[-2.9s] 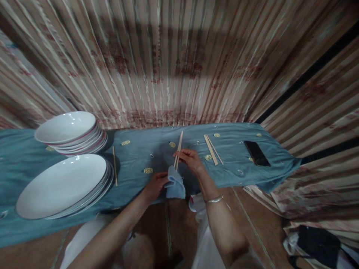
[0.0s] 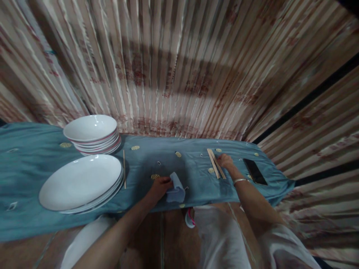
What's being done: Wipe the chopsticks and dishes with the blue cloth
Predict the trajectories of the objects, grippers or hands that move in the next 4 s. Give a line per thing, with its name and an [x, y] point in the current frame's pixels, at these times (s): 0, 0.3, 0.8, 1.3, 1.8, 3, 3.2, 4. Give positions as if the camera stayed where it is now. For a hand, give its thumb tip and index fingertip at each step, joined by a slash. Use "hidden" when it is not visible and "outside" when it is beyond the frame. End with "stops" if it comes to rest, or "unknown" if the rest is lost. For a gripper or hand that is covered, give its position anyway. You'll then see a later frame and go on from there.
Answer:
blue cloth: [176, 188] [175, 190] [170, 198] [166, 213] [163, 189] [159, 160] [155, 156] [159, 160]
single wooden chopstick: [125, 169] [125, 169] [125, 169] [125, 166] [153, 151] [162, 170] [161, 176] [164, 174]
left hand: [178, 184]/[175, 186] [177, 185]/[174, 187] [172, 193]/[167, 195] [168, 207]/[168, 200] [163, 184]/[162, 186] [160, 157]/[158, 158] [156, 154]/[153, 155] [161, 157]/[159, 157]
right hand: [218, 159]/[218, 160] [202, 158]/[201, 160] [142, 173]/[141, 174] [123, 186]/[128, 181] [158, 162]/[158, 166] [166, 185]/[165, 191] [166, 189]/[164, 197] [166, 190]/[171, 193]

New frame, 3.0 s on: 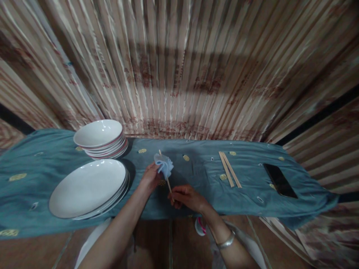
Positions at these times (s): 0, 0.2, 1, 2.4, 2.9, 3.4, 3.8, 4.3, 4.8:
blue cloth: [164, 165] [159, 161] [164, 165] [173, 173] [166, 166] [175, 175] [182, 187] [189, 199] [188, 200]
single wooden chopstick: [167, 176] [166, 183] [170, 180] [174, 176] [171, 183] [176, 174] [184, 183] [200, 174] [200, 174]
left hand: [165, 162]/[162, 163] [161, 159]/[157, 160] [166, 162]/[164, 162] [175, 171]/[173, 170] [168, 164]/[165, 163] [178, 174]/[175, 174] [186, 186]/[184, 184] [193, 196]/[192, 196] [194, 195]/[192, 196]
right hand: [170, 194]/[169, 200] [170, 199]/[169, 207] [171, 199]/[176, 202] [173, 196]/[178, 202] [171, 204]/[177, 207] [173, 194]/[178, 200] [192, 171]/[191, 176] [201, 162]/[201, 167] [201, 163]/[200, 166]

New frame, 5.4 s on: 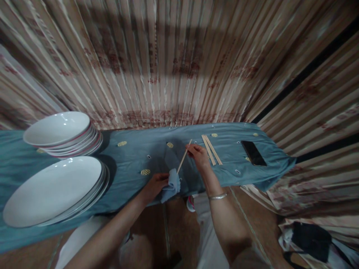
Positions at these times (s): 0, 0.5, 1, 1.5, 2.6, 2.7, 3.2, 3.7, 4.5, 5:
blue cloth: [172, 185] [168, 180] [171, 183] [170, 181] [169, 183] [169, 183] [169, 184] [167, 184] [143, 173] [118, 175]
pair of wooden chopsticks: [214, 150] [214, 150] [214, 150] [214, 150] [214, 150] [214, 150] [208, 149] [207, 148] [213, 152] [213, 152]
single wooden chopstick: [184, 157] [174, 160] [182, 154] [176, 148] [211, 149] [210, 149] [210, 149] hidden hidden hidden
left hand: [176, 181]/[177, 183] [173, 175]/[173, 176] [176, 178]/[176, 180] [175, 176]/[176, 177] [171, 179]/[172, 178] [171, 179]/[172, 178] [171, 179]/[171, 179] [168, 180]/[168, 179] [141, 177]/[143, 171] [62, 205]/[40, 179]
right hand: [185, 145]/[187, 150] [174, 156]/[173, 158] [181, 150]/[181, 153] [173, 158]/[173, 159] [212, 151]/[213, 152] [212, 150]/[213, 152] [207, 151]/[212, 152] [202, 153]/[204, 150] [145, 171]/[143, 168] [122, 170]/[121, 174]

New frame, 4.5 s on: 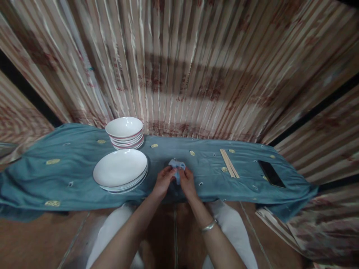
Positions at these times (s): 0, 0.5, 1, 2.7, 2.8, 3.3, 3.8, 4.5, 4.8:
blue cloth: [177, 167] [159, 165] [146, 175] [194, 174] [201, 168] [181, 165] [178, 158] [170, 165] [180, 178]
white plate with dark rim: [120, 168] [120, 168] [120, 167] [169, 160] [176, 161] [176, 163] [177, 164] [178, 164] [179, 166]
left hand: [177, 169]/[176, 167] [140, 171]/[129, 153] unknown
right hand: [179, 166]/[175, 165] [163, 162]/[161, 165] [147, 171]/[142, 162] [196, 169]/[192, 163] [204, 165]/[201, 162] [180, 170]/[181, 169] [176, 160]/[176, 155] [174, 163]/[165, 164] [177, 169]/[171, 175]

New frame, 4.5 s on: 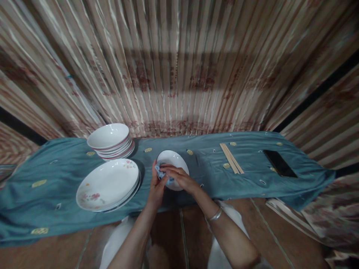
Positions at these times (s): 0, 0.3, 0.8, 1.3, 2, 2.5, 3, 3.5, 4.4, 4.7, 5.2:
blue cloth: [162, 173] [175, 186] [184, 173] [177, 159] [167, 177] [182, 193] [185, 172] [173, 165] [185, 181] [187, 172] [186, 167]
left hand: [167, 172]/[155, 161] [170, 174]/[157, 161] [166, 169]/[159, 160] [167, 171]/[160, 160] [160, 168]/[162, 160] [160, 166]/[162, 159] [166, 167]/[162, 159] stops
right hand: [165, 170]/[157, 172] [171, 176]/[165, 183] [187, 176]/[184, 179] [178, 161]/[175, 153] [166, 173]/[159, 171] [179, 189]/[177, 194] [188, 171]/[183, 170] [177, 169]/[167, 162] [188, 180]/[185, 187] [190, 173]/[188, 178] [189, 166]/[184, 165]

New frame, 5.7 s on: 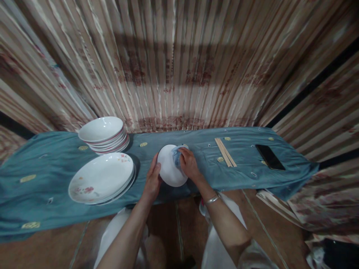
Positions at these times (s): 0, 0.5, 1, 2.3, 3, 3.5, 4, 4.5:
blue cloth: [177, 155] [171, 153] [166, 153] [164, 179] [174, 185] [182, 181] [185, 170] [184, 163]
left hand: [161, 162]/[158, 154] [161, 162]/[158, 154] [161, 162]/[157, 154] [152, 160]/[160, 154] [159, 161]/[158, 154] [161, 162]/[158, 154] stops
right hand: [181, 156]/[176, 150] [175, 154]/[171, 146] [168, 155]/[164, 147] [163, 177]/[158, 181] [174, 188]/[175, 193] [184, 184]/[185, 188] [187, 174]/[187, 180] [186, 166]/[184, 171]

